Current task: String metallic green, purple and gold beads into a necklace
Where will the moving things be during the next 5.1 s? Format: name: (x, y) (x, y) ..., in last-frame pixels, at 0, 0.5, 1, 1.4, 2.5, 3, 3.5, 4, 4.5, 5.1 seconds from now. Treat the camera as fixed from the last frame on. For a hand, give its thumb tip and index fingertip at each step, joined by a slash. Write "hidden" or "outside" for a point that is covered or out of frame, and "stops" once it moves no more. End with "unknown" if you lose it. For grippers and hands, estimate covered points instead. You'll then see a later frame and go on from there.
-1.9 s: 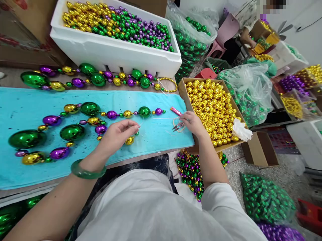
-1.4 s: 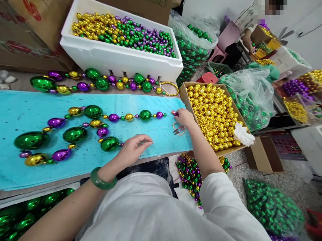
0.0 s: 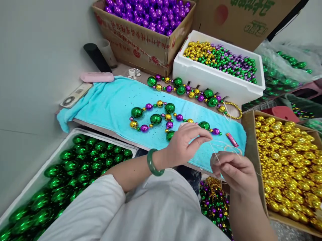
large green, purple and gold bead necklace: (168, 119) (171, 118) (158, 111) (156, 110) (165, 111) (174, 112) (164, 107) (157, 109) stops
strand of small gold beads: hidden hidden hidden hidden hidden hidden hidden outside (314, 183) (244, 155)
left hand: (209, 139)/(210, 143) (149, 125)/(150, 115) (131, 110)/(132, 112) (121, 99)/(119, 103) (167, 125)/(164, 128) unknown
right hand: (222, 166)/(216, 165) (305, 155)/(302, 156) (304, 163)/(312, 161) (275, 157)/(280, 156) (248, 144)/(246, 143) (251, 174)/(244, 171) outside unknown

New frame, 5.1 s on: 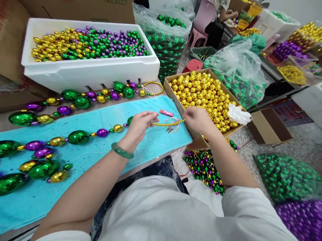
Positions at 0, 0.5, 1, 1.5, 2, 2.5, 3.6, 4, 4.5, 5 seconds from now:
strand of small gold beads: (169, 124) (176, 118) (172, 123) (182, 121) (183, 121) (172, 120) (173, 120) (176, 122) (188, 119) (182, 126)
pink thread snips with loop: (173, 127) (171, 128) (182, 128) (171, 124) (175, 127) (170, 133) (178, 131) stops
left hand: (159, 114)/(158, 115) (158, 108)/(158, 108) (157, 111)/(157, 112) (161, 117)/(161, 118) (165, 121)/(163, 122) (152, 109)/(153, 110) (153, 105)/(153, 107) (158, 108)/(158, 110) (162, 117)/(164, 116) (162, 144)/(160, 146)
right hand: (183, 116)/(182, 118) (174, 127)/(172, 125) (180, 134)/(176, 130) (169, 119)/(161, 124) (174, 119)/(168, 126) (170, 131)/(171, 129) (172, 131)/(173, 133) (215, 144)/(214, 144) (160, 119)/(160, 119) (186, 115)/(187, 119)

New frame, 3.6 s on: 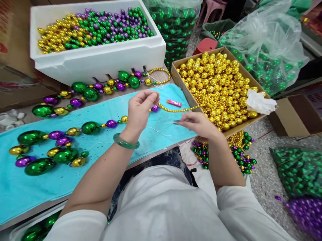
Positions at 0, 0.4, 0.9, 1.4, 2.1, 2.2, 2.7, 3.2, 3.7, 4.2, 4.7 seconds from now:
strand of small gold beads: (180, 110) (183, 112) (197, 109) (191, 117) (197, 116) (196, 114) (194, 109) (186, 110) (190, 110) (174, 119) (173, 113)
left hand: (158, 93)/(158, 95) (164, 97)/(164, 99) (168, 107)/(171, 106) (169, 135)/(167, 137) unknown
right hand: (179, 123)/(180, 125) (229, 137)/(227, 137) (165, 109)/(166, 109) (196, 104)/(197, 108) (202, 103)/(206, 107) (202, 101)/(206, 104) (167, 112)/(169, 116) (155, 120)/(157, 123) (160, 119)/(160, 118) (169, 108)/(171, 112) (178, 100)/(177, 103)

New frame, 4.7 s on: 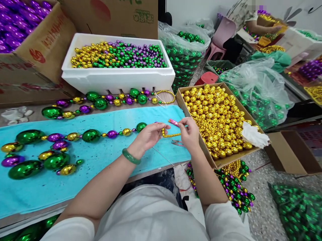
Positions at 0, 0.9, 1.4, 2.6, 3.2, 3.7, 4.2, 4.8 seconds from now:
strand of small gold beads: (174, 135) (172, 135) (171, 136) (172, 134) (178, 132) (179, 120) (158, 131) (134, 150)
left hand: (167, 125)/(166, 126) (171, 131)/(169, 133) (168, 131)/(167, 134) (166, 128)/(165, 130) (159, 127)/(157, 129) (132, 99)/(130, 104) (92, 132)/(87, 133) (81, 157)/(79, 156)
right hand: (179, 124)/(178, 127) (170, 128)/(171, 131) (169, 129)/(170, 132) (179, 124)/(179, 127) (202, 132)/(200, 125) (234, 119)/(230, 122) (237, 114)/(234, 112) (185, 137)/(185, 136)

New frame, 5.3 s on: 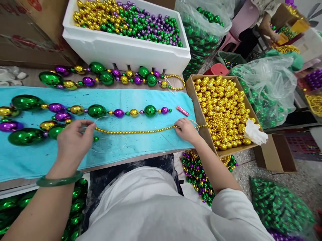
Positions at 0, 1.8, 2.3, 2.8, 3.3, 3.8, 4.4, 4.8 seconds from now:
large green, purple and gold bead necklace: (63, 116) (63, 116) (59, 117) (48, 118) (56, 119) stops
strand of small gold beads: (143, 132) (125, 132) (145, 130) (145, 125) stops
left hand: (94, 124)/(92, 121) (167, 125)/(169, 128) (101, 136)/(100, 132) (86, 139)/(95, 136) (101, 137)/(103, 135) (108, 136)/(110, 133) (101, 138)/(103, 136) (115, 135)/(117, 130)
right hand: (175, 127)/(174, 127) (169, 126)/(168, 124) (180, 120)/(181, 120) (193, 114)/(194, 115) (186, 122)/(189, 123) stops

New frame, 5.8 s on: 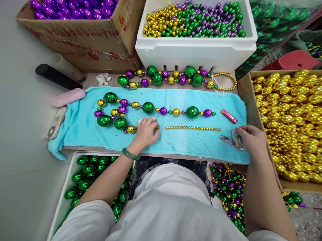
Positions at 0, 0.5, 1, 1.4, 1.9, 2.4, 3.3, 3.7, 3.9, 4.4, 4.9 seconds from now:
strand of small gold beads: (184, 127) (182, 127) (181, 127) (181, 128) (182, 128) (185, 128) (170, 129) (174, 129) (174, 129) (179, 128) (180, 128)
left hand: (159, 129)/(160, 127) (163, 129)/(164, 128) (170, 129)/(171, 128) (178, 129)/(178, 126) (180, 130)/(180, 126) (179, 130)/(180, 127) (192, 129)/(192, 128) (198, 130)/(198, 127) (196, 128)/(195, 128) (205, 130)/(204, 129) (210, 131)/(208, 128)

